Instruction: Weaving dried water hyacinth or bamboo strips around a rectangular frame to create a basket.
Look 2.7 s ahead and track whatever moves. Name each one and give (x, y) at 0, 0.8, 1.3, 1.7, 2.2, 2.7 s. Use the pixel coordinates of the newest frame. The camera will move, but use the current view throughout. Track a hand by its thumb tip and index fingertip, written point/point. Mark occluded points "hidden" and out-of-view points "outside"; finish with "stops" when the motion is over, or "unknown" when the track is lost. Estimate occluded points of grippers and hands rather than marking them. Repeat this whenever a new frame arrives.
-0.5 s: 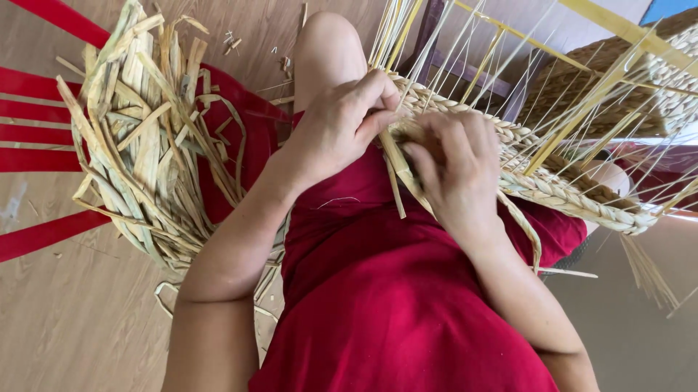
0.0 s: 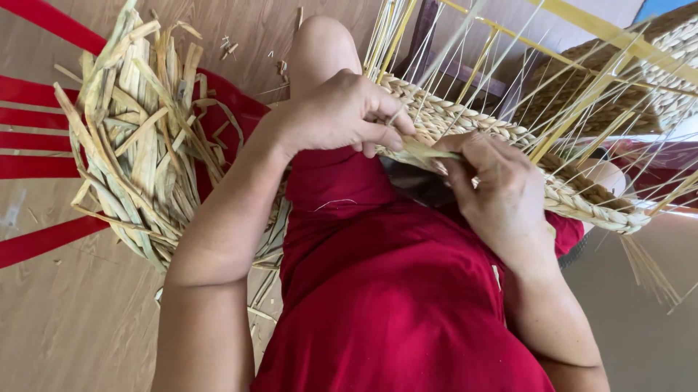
greenish water hyacinth strand: (447, 155) (497, 110) (456, 154) (451, 147) (454, 165) (457, 183)
tan water hyacinth strand: (420, 163) (435, 170) (433, 178) (442, 179) (453, 159) (521, 159)
left hand: (401, 136)/(410, 131) (406, 119)/(403, 101) (418, 125)/(419, 122) (409, 119)/(412, 100) (428, 145)/(434, 138) (429, 141)/(432, 121)
right hand: (445, 159)/(445, 150) (490, 134)/(491, 135) (434, 163)/(457, 144) (427, 188)/(453, 163) (468, 173)/(475, 168) (468, 139)/(474, 117)

